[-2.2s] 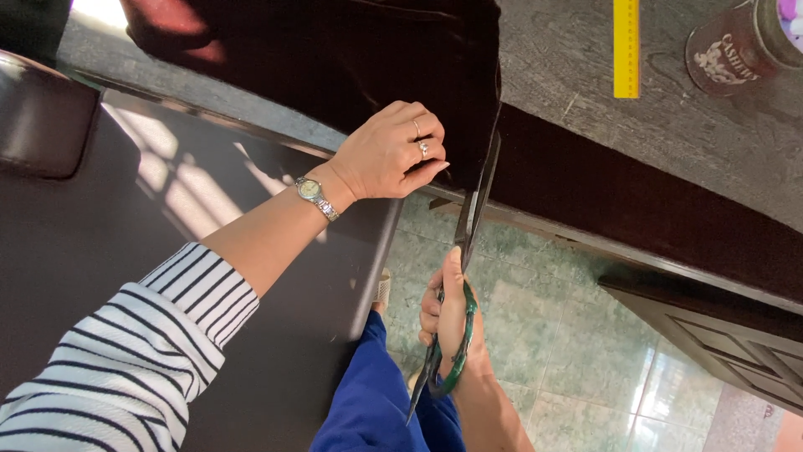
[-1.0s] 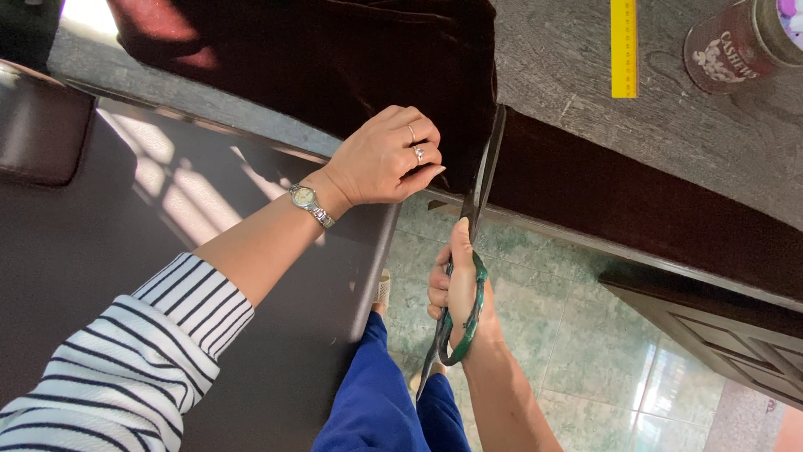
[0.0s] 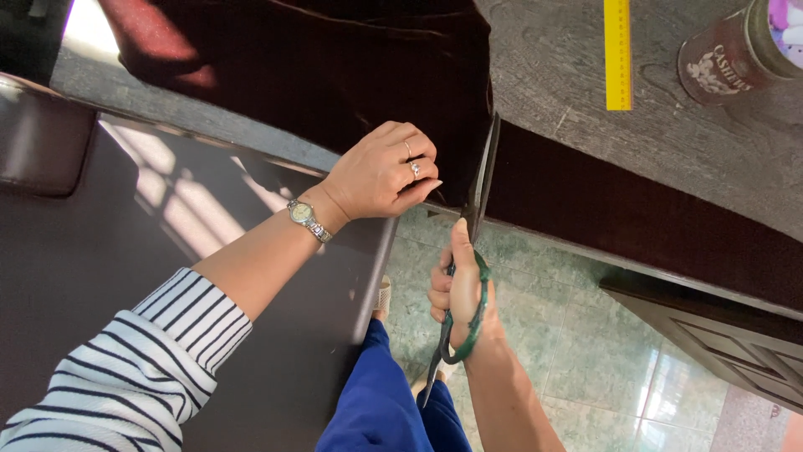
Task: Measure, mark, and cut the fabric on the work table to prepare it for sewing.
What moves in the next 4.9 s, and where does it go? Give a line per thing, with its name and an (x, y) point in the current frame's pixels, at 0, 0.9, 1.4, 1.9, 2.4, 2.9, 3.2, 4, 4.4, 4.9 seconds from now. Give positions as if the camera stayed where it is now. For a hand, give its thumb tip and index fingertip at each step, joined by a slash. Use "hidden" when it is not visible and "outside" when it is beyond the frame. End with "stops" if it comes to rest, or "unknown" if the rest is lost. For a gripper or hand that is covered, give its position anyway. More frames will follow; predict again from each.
green-handled tailor scissors: (469, 245) outside outside outside outside outside stops
large dark brown velvet piece: (345, 73) outside outside outside outside stops
brown velvet strip: (640, 213) (640, 213) (640, 213) (640, 213) (640, 213) (640, 213) (640, 213) (640, 213) (676, 156) (660, 138)
yellow ruler: (617, 53) (617, 53) (617, 53) (617, 53) (617, 53) outside outside outside outside outside
cashew can with chalk on its lid: (740, 53) (740, 53) (740, 53) (740, 53) (740, 53) outside outside outside stops
left hand: (440, 182)/(420, 180) outside unknown
right hand: (465, 222)/(442, 263) outside outside outside outside (773, 21)/outside outside (787, 268)/outside (798, 184)/outside (763, 58)/(759, 49)

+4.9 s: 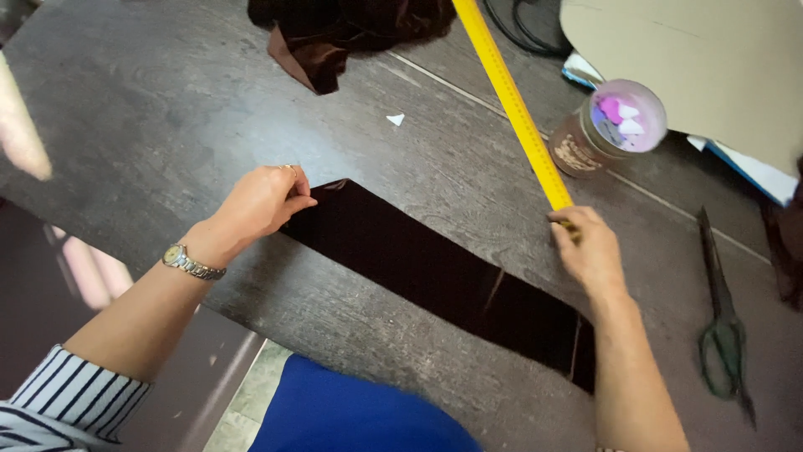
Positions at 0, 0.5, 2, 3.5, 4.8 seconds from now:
brown velvet strip: (445, 279) (465, 289) (512, 310) (460, 224) (474, 219)
yellow ruler: (509, 100) (525, 121) stops
left hand: (311, 204)/(302, 201) (378, 217)/(364, 212) (433, 323)/(400, 294) (387, 243)/(386, 243) (428, 306)/(427, 281)
right hand: (553, 225)/(550, 217) (496, 254)/(488, 238) (521, 274)/(517, 274) (524, 317)/(516, 303) (515, 291)/(511, 287)

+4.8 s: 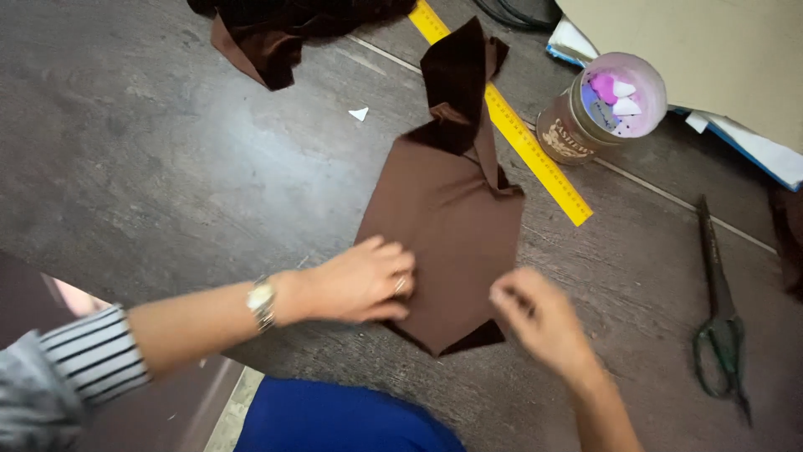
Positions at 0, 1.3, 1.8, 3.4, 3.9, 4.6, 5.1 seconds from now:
brown velvet strip: (449, 220) (437, 183) (440, 182) (426, 204) stops
yellow ruler: (502, 116) (502, 116) (502, 116) hidden hidden (581, 334) (433, 263)
left hand: (401, 316)/(400, 289) (425, 51)/(423, 14) (378, 290)/(368, 280) (376, 346)/(370, 336) (377, 343)/(367, 338) (356, 355)/(373, 344) (350, 369)/(349, 346)
right hand: (495, 295)/(491, 290) (530, 128)/(546, 100) (449, 318)/(451, 316) unknown

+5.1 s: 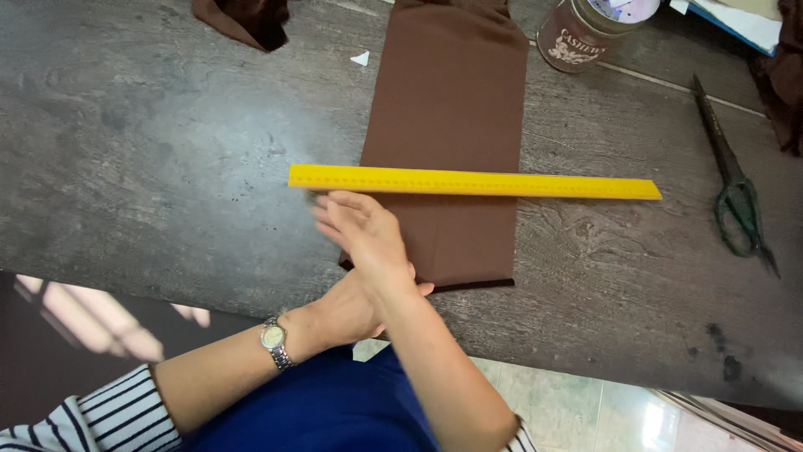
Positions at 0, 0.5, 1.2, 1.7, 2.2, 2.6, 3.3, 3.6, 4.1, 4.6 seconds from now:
brown velvet strip: (445, 136) (445, 136) (439, 153) stops
yellow ruler: (474, 183) (462, 182) (462, 182) (462, 182) (462, 182) (463, 184) (463, 182) (429, 249) (392, 266) (365, 277)
left hand: (408, 315)/(399, 296) (394, 318)/(412, 292) (354, 330)/(372, 314) (346, 328)/(364, 317) (362, 294)/(376, 282) (370, 198)/(366, 163) (366, 186)/(363, 181) (345, 212)/(343, 213) (301, 231)/(302, 234) (289, 248)/(288, 249)
right hand: (334, 203)/(336, 193) (465, 326)/(460, 295) (489, 340)/(479, 324) (487, 337)/(483, 317) (459, 339)/(463, 309) (460, 340)/(464, 309) (462, 340)/(464, 310) (466, 339)/(467, 313) (478, 339)/(475, 319) (530, 318)/(536, 296)

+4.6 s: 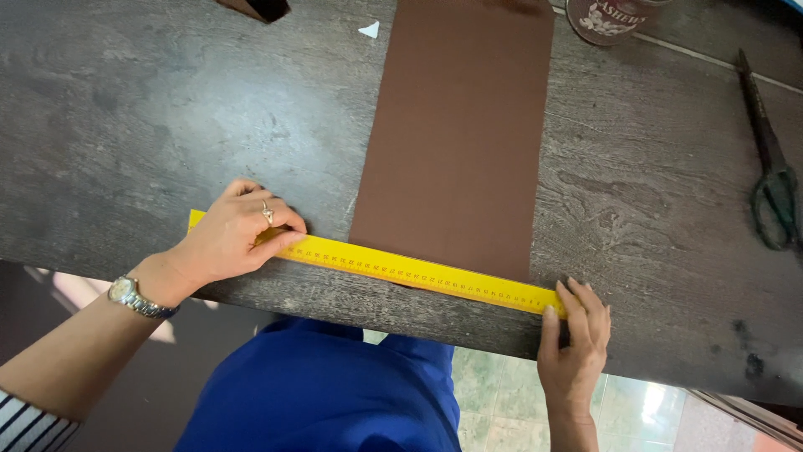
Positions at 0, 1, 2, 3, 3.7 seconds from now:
brown velvet strip: (460, 138) (460, 138) (460, 138) (460, 138) (469, 111)
yellow ruler: (379, 265) (395, 256) (395, 256) (149, 131) (100, 110)
left hand: (300, 234)/(299, 235) (374, 281)/(389, 261) (383, 290)/(382, 278) (156, 153)/(145, 161) outside
right hand: (551, 310)/(558, 287) (456, 320)/(454, 294) (492, 317)/(490, 302) (402, 246)/(406, 233) (478, 206)/(489, 197)

